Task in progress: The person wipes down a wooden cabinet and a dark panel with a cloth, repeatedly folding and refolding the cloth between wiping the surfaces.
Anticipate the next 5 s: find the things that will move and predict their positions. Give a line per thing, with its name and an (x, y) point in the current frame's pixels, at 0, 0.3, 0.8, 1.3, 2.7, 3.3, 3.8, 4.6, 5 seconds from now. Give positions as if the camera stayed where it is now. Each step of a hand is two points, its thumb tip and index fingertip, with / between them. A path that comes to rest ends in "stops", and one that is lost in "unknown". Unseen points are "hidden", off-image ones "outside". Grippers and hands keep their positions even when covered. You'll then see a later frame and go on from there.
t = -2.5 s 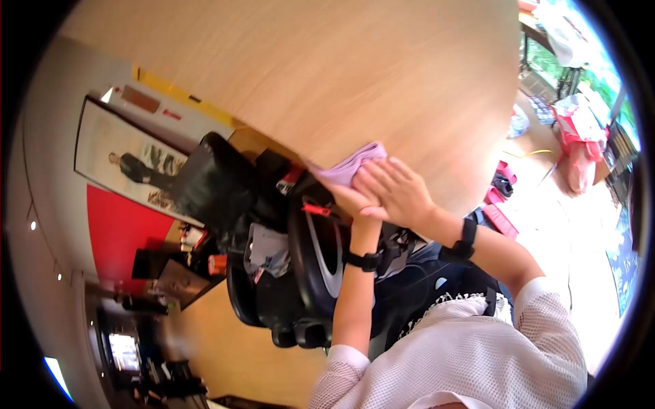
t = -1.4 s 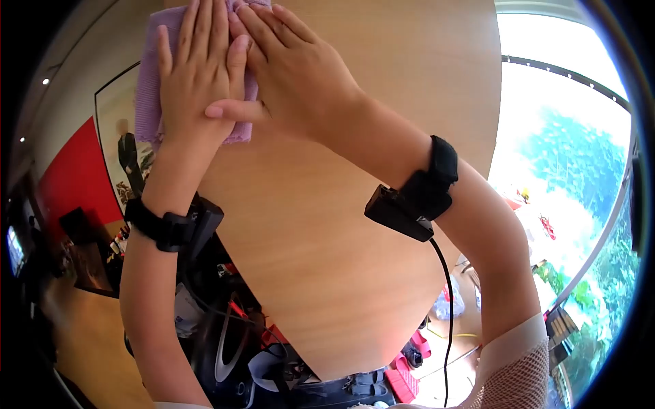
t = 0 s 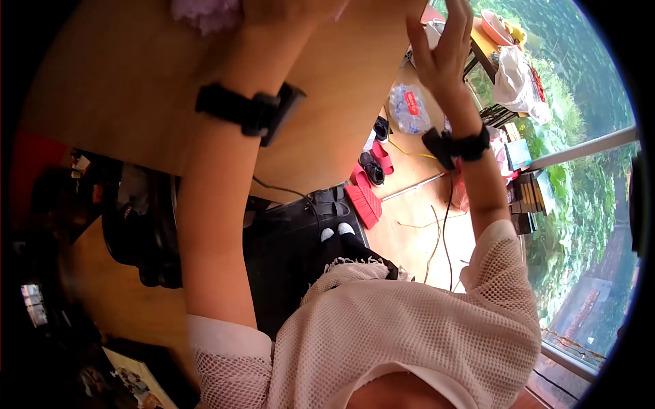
pink cleaning cloth: (213, 12) (288, 68) (304, 75) (337, 67) (367, 91) (371, 52) hidden hidden outside
left hand: outside (336, 67)/(319, 34) (345, 76)/(329, 44) (365, 76)/(352, 51) (391, 97)/(382, 78) (396, 69)/(387, 43) unknown
right hand: (409, 34)/outside (325, 125)/(346, 73) (308, 107)/(345, 61) (348, 100)/(352, 61) (394, 113)/(383, 77) (402, 89)/(395, 45) unknown

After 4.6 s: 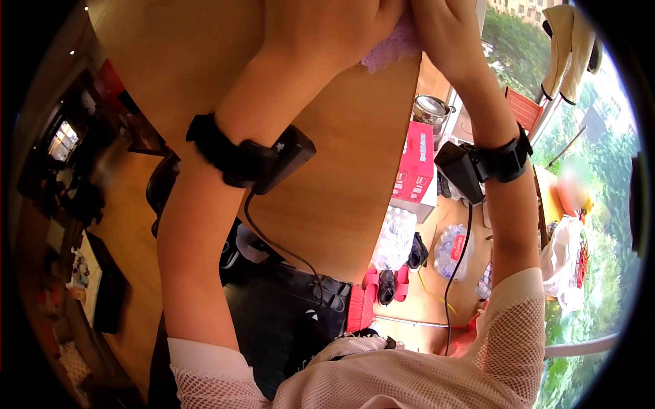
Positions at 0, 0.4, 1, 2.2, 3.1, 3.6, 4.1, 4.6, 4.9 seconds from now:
pink cleaning cloth: (394, 43) (384, 65) (377, 176) (355, 224) (262, 234) (251, 251) (257, 260) (270, 264) (273, 253)

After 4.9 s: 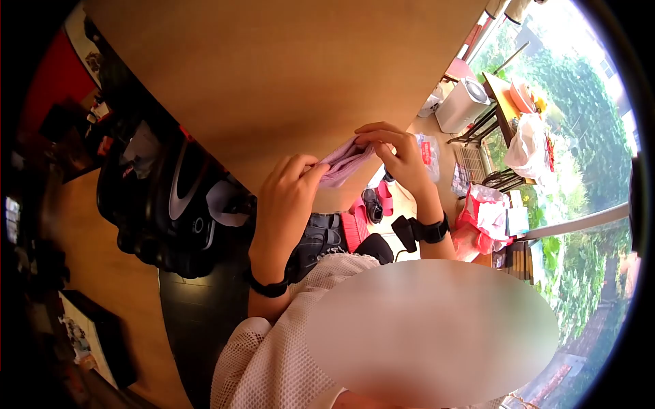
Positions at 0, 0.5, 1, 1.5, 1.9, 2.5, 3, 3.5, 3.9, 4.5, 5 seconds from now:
pink cleaning cloth: (345, 161) (324, 176) (345, 178) (353, 174) (344, 187) (328, 184) (346, 167) (396, 108) (404, 95) (408, 70) (441, 40)
left hand: (316, 180)/(322, 167) (303, 190)/(305, 174) (327, 199)/(325, 185) (335, 189)/(335, 176) (336, 191)/(321, 180) (305, 170)/(297, 164) (305, 154)/(300, 148) (381, 105)/(373, 94) (403, 107)/(387, 86) (414, 87)/(405, 61) (439, 56)/(434, 21)
right hand: (373, 144)/(364, 141) (353, 159)/(350, 155) (365, 154)/(366, 150) (369, 155)/(369, 151) (373, 156)/(370, 153) (366, 186)/(364, 176) (382, 160)/(383, 143) (420, 100)/(428, 95) (414, 118)/(426, 92) (400, 98)/(412, 68) (421, 65)/(439, 30)

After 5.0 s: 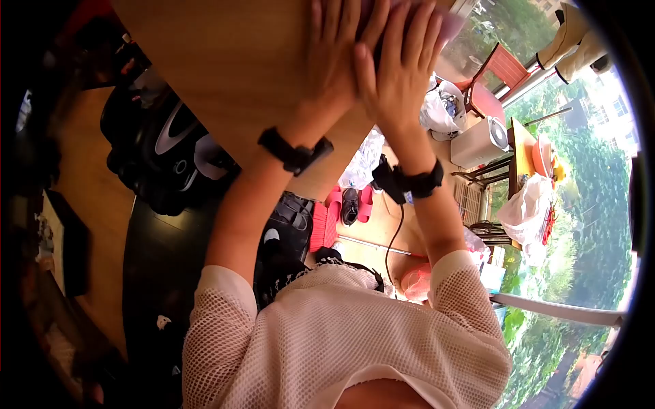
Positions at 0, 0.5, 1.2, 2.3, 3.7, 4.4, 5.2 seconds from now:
pink cleaning cloth: (394, 20) (337, 111) (197, 95) (356, 129) (185, 120) (181, 179) (189, 193)
left hand: (392, 42)/outside (338, 129)/(336, 108) (198, 105)/(179, 89) (323, 132)/(349, 128) (174, 129)/(169, 116) (170, 181)/(171, 169) (181, 197)/(178, 190)
right hand: (354, 47)/(393, 8) (322, 132)/(336, 111) (179, 111)/(179, 91) (331, 145)/(364, 136) (203, 120)/(199, 111) (198, 175)/(195, 166) (200, 203)/(195, 193)

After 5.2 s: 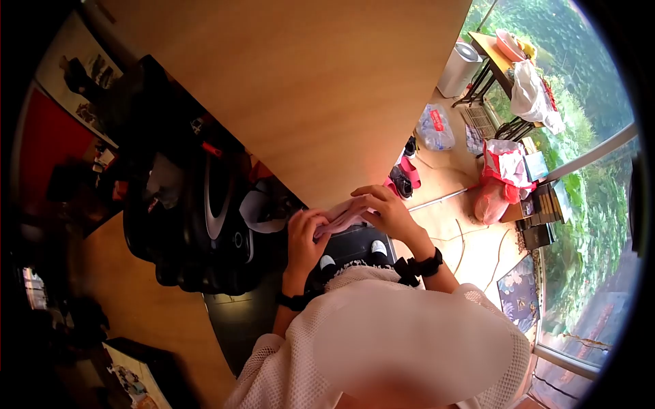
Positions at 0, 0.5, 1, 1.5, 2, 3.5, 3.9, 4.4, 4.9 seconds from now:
pink cleaning cloth: (342, 216) (343, 214) (336, 219) (339, 216) (320, 222) (183, 76) (282, 150) (241, 93) (319, 142)
left hand: (327, 229)/(324, 223) (327, 232)/(324, 223) (321, 230)/(315, 225) (325, 228)/(320, 218) (308, 240)/(303, 226) (220, 100)/(183, 79) (296, 168)/(281, 154) (278, 111)/(249, 88) (340, 157)/(315, 144)
right hand: (363, 215)/(358, 207) (367, 209)/(362, 199) (362, 219)/(359, 210) (365, 213)/(360, 205) (341, 214)/(334, 207) unknown

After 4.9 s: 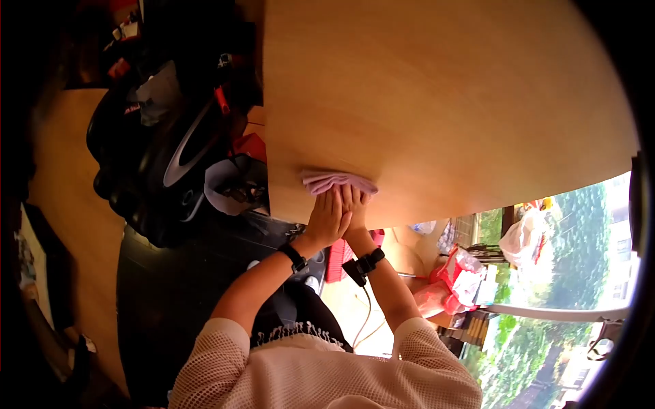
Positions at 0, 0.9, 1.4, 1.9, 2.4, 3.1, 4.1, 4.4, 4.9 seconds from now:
pink cleaning cloth: (338, 183) (377, 197) (451, 201) (356, 183) (309, 187) (407, 224) (327, 361) outside outside
left hand: (351, 216)/(335, 186) (381, 225)/(385, 198) (457, 248)/(454, 214) (380, 227)/(350, 191) (337, 219)/(304, 192) (399, 227)/(393, 210) (322, 362)/(343, 362) outside outside
right hand: (331, 198)/(331, 181) (365, 203)/(373, 189) (456, 214)/(453, 200) (364, 200)/(341, 184) (327, 202)/(303, 187) (417, 232)/(414, 217) (328, 363)/(328, 357) outside outside

